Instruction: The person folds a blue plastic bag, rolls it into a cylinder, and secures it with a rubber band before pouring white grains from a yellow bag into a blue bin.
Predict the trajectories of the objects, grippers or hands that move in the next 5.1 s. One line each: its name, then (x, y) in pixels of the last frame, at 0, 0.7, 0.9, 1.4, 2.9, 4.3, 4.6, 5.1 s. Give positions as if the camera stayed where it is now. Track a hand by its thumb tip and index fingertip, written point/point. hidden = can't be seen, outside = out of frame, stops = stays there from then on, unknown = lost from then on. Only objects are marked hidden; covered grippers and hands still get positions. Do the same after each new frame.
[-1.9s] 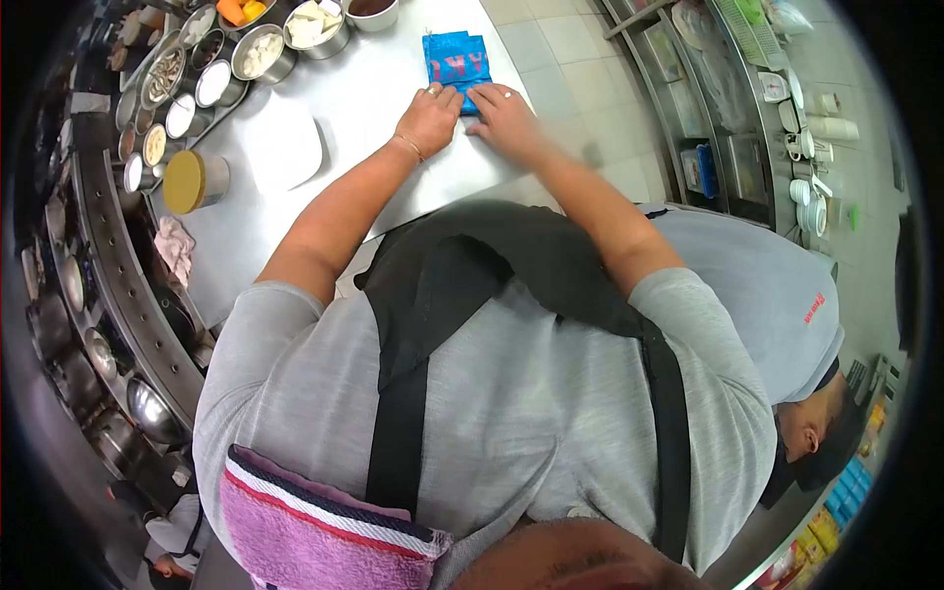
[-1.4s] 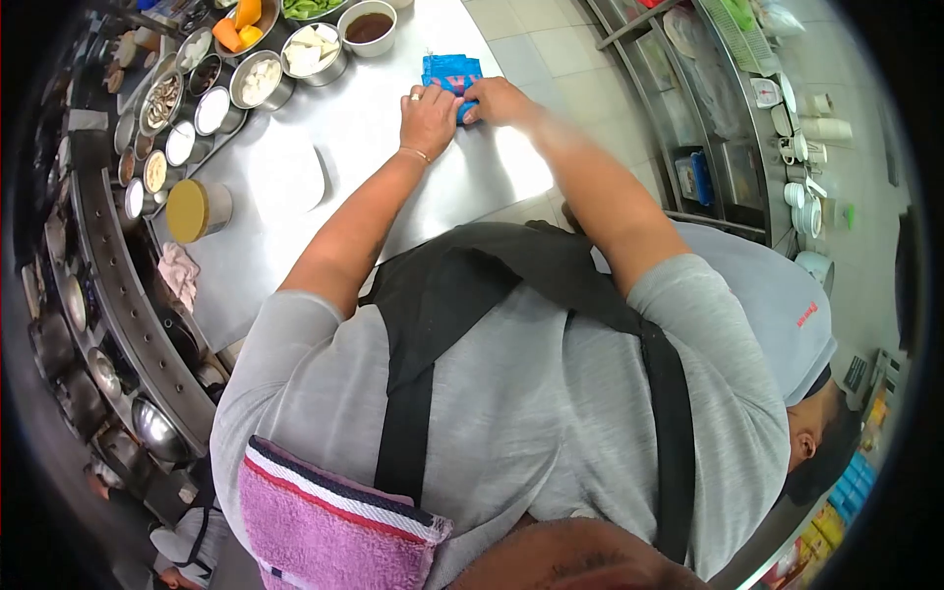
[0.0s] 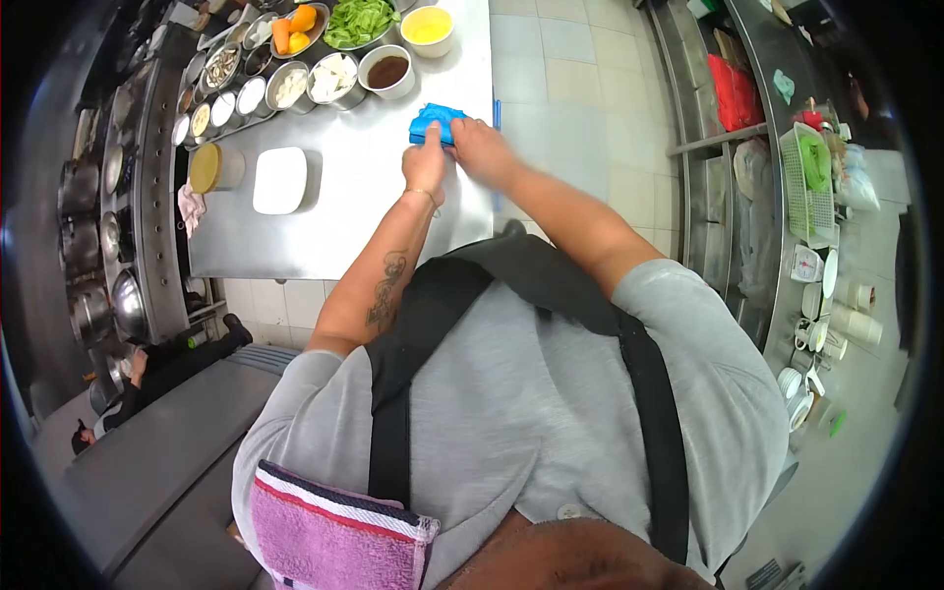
blue plastic bag: (438, 124) (510, 61) (599, 0) (686, 15) hidden outside outside outside
left hand: (436, 125)/(438, 138) (528, 47)/(524, 46) (620, 10)/(612, 9) (696, 26)/(689, 8) unknown
right hand: (452, 148)/(461, 134) (521, 81)/(514, 66) (624, 32)/(623, 21) outside unknown

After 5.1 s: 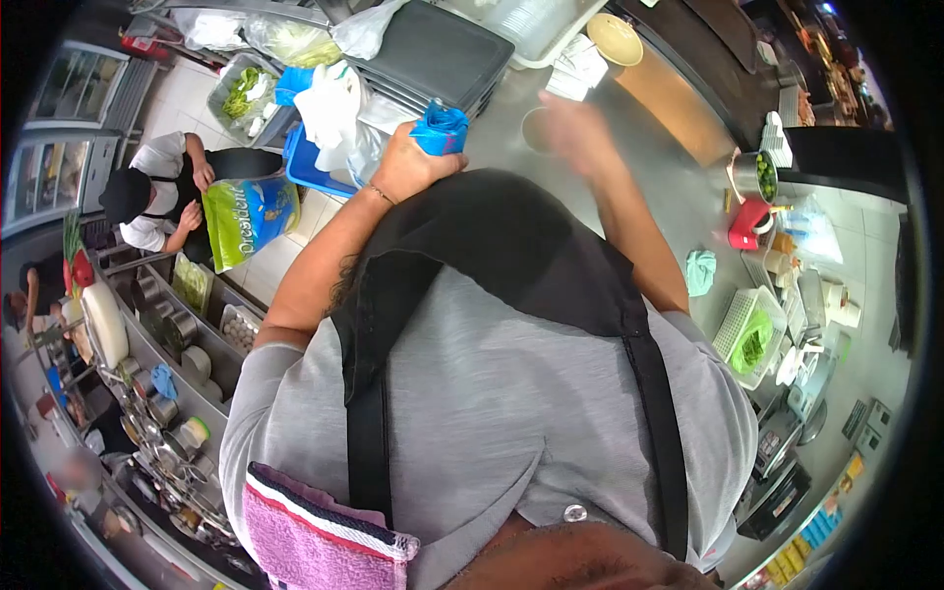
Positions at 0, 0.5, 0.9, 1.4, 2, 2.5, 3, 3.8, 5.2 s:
blue plastic bag: (440, 131) (462, 136) (439, 133) (434, 135) (475, 124) (436, 115) (377, 145) (363, 147) (361, 149)
pink rubber band: hidden (466, 123) (444, 141) (472, 109) (460, 130) (432, 136) (375, 145) (358, 150) (356, 145)
left hand: (460, 154)/(444, 150) (470, 166)/(463, 157) (465, 161)/(455, 145) (480, 147)/(452, 111) (476, 160)/(455, 132) (469, 139)/(435, 113) (409, 136)/(400, 136) (393, 137)/(383, 139) (390, 141)/(381, 141)
right hand: (542, 103)/(544, 115) (474, 153)/(459, 97) (475, 153)/(477, 124) (531, 66)/(484, 43) (444, 156)/(457, 114) (509, 96)/(487, 86) unknown

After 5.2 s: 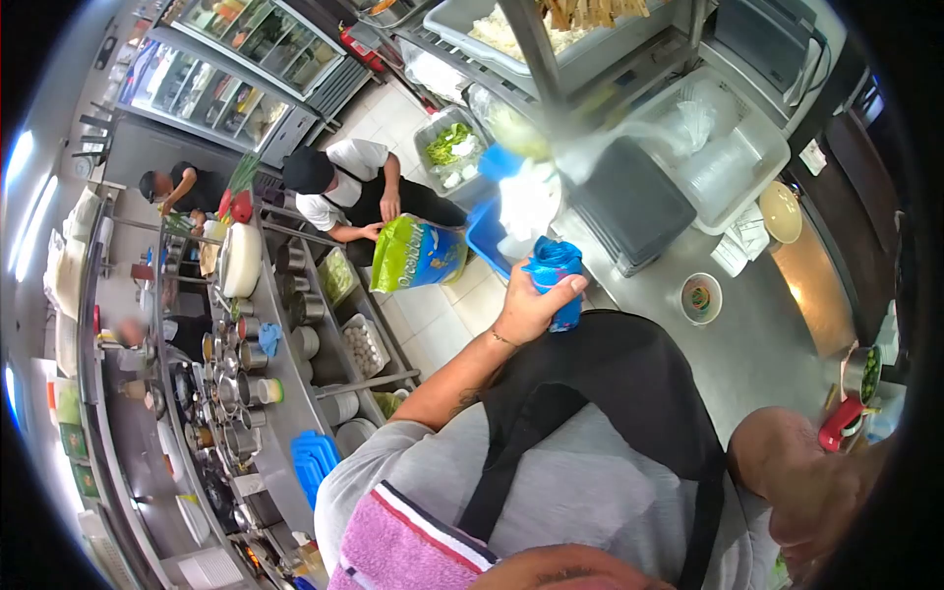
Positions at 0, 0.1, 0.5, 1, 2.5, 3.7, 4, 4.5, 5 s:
blue plastic bag: (556, 276) (556, 276) (554, 275) (545, 259) (558, 284) (601, 292) (628, 280) (639, 277) (627, 269)
left hand: (581, 281)/(573, 275) (581, 279)/(574, 274) (580, 279)/(575, 277) (550, 249)/(566, 230) (578, 307)/(569, 292) (609, 316)/(608, 274) (640, 317)/(649, 251) (660, 306)/(667, 253) (644, 296)/(659, 255)

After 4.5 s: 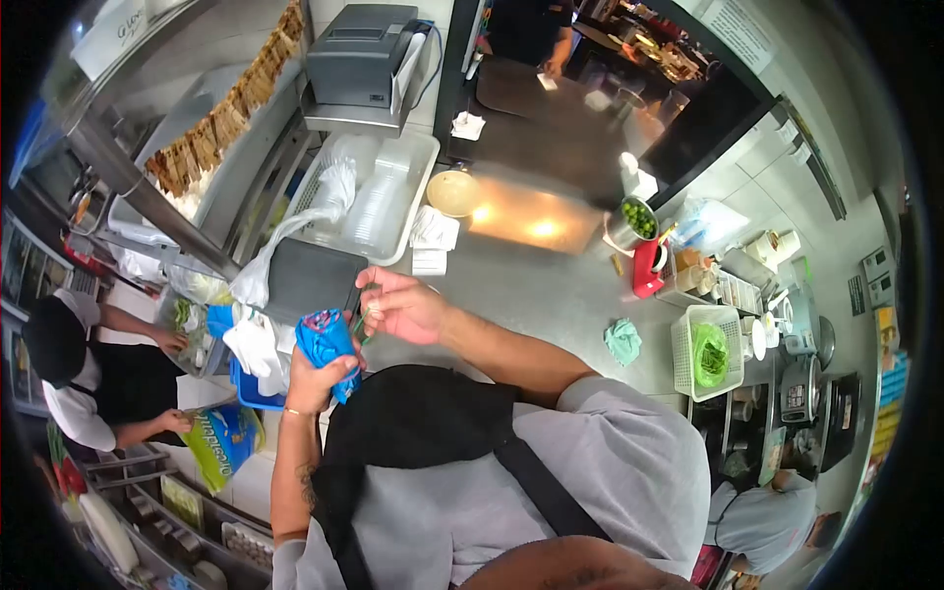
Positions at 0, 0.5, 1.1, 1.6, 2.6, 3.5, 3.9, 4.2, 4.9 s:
blue plastic bag: (329, 348) (319, 349) (329, 368) (327, 374) (309, 361) (284, 402) (297, 410) (293, 424) (278, 454)
white cup of rubber bands: (409, 316) (409, 316) (409, 316) (409, 316) (409, 316) (409, 316) (419, 304) (429, 145) (298, 205)
green rubber band: (361, 314) (350, 318) (358, 331) (331, 378) (318, 353) hidden hidden hidden hidden
left hand: (356, 357)/(342, 313) (341, 359)/(337, 320) (347, 381)/(338, 355) (348, 388)/(350, 367) (329, 374)/(300, 351) (285, 393)/(278, 374) (305, 406)/(291, 385) (300, 421)/(291, 395) (289, 438)/(282, 440)
right hand: (372, 304)/(358, 286) (358, 298)/(346, 284) (362, 347)/(343, 324) (344, 386)/(324, 355) (320, 389)/(288, 326) (428, 329)/(409, 302) (437, 318)/(426, 302) (456, 177)/(443, 148) (346, 202)/(314, 183)

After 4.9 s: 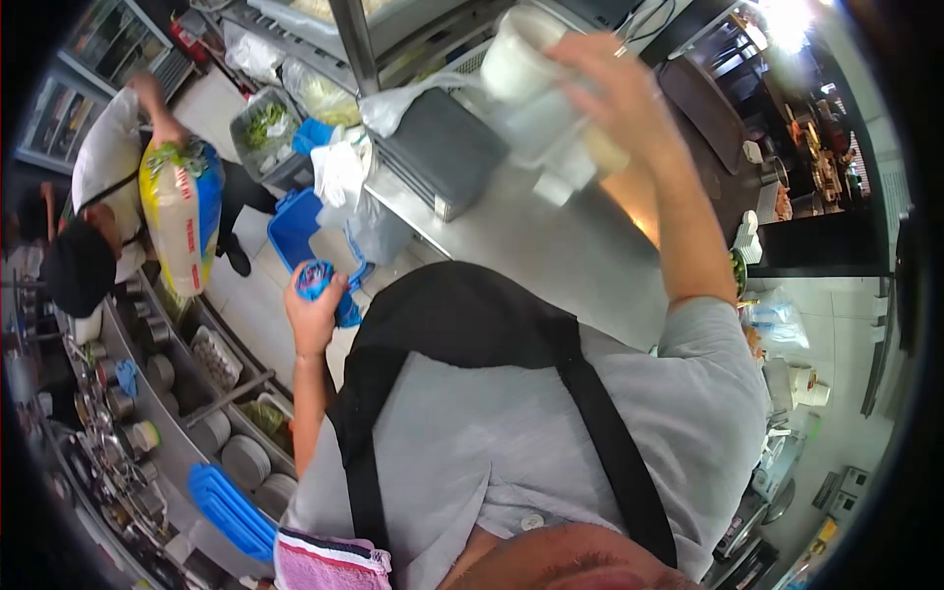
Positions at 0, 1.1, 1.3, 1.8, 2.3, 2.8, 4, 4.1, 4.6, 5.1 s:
blue plastic bag: (322, 286) (358, 254) (362, 253) (362, 251) (360, 253) (358, 252) (369, 225) stops
white cup of rubber bands: (521, 56) (447, 142) stops
left hand: (344, 276)/(334, 274) (386, 262)/(367, 241) (388, 262)/(371, 240) (389, 263)/(371, 240) (387, 263)/(368, 240) (384, 263)/(364, 239) (397, 237)/(379, 212) (400, 237)/(382, 212) unknown
right hand: (564, 84)/(550, 48) (477, 121)/(478, 120) (480, 110)/(474, 106) (469, 122)/(467, 111) (469, 127)/(473, 125) (462, 120)/(463, 120) (497, 86)/(494, 73) (501, 86)/(495, 73) (464, 121)/(462, 118) (471, 111)/(475, 109)

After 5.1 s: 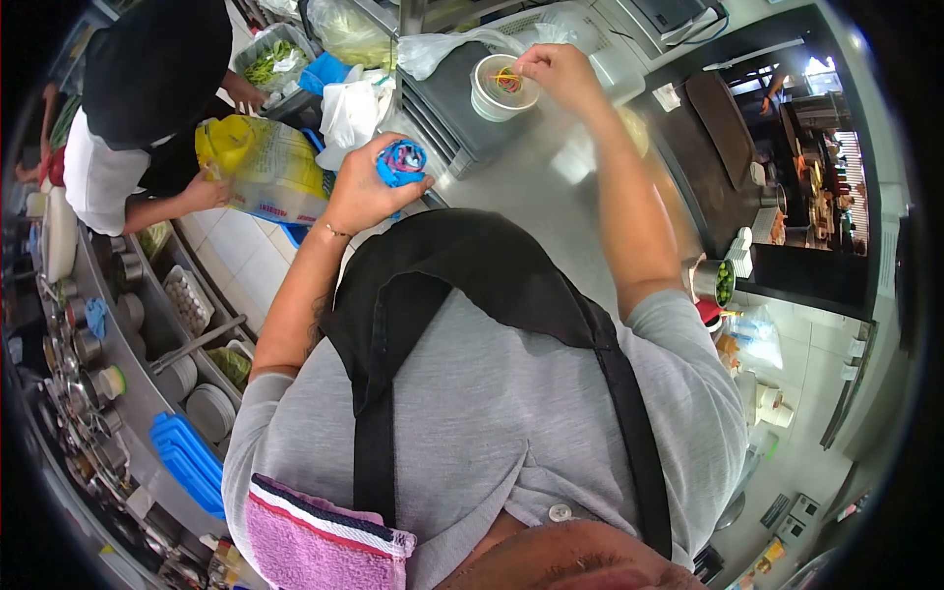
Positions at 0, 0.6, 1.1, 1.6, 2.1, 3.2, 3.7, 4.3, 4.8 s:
blue plastic bag: (401, 164) (486, 143) outside outside (370, 298) (175, 581) hidden hidden hidden
white cup of rubber bands: (503, 87) (509, 84) outside outside hidden hidden hidden hidden hidden
yellow rubber band: (507, 74) (556, 52) (633, 196) (634, 258) (497, 203) (192, 450) (116, 423) (100, 361) (123, 408)
left hand: (428, 183)/(411, 152) (472, 148)/(493, 124) (657, 5)/outside (732, 3)/outside (385, 273)/(373, 268) outside/(159, 575) unknown
right hand: (520, 70)/(522, 70) (568, 60)/(565, 62) (644, 200)/(641, 205) (642, 262)/(641, 267) (504, 192)/(508, 191) (185, 446)/(184, 443) (112, 416)/(111, 414) (98, 356)/(100, 350) (120, 404)/(123, 400)

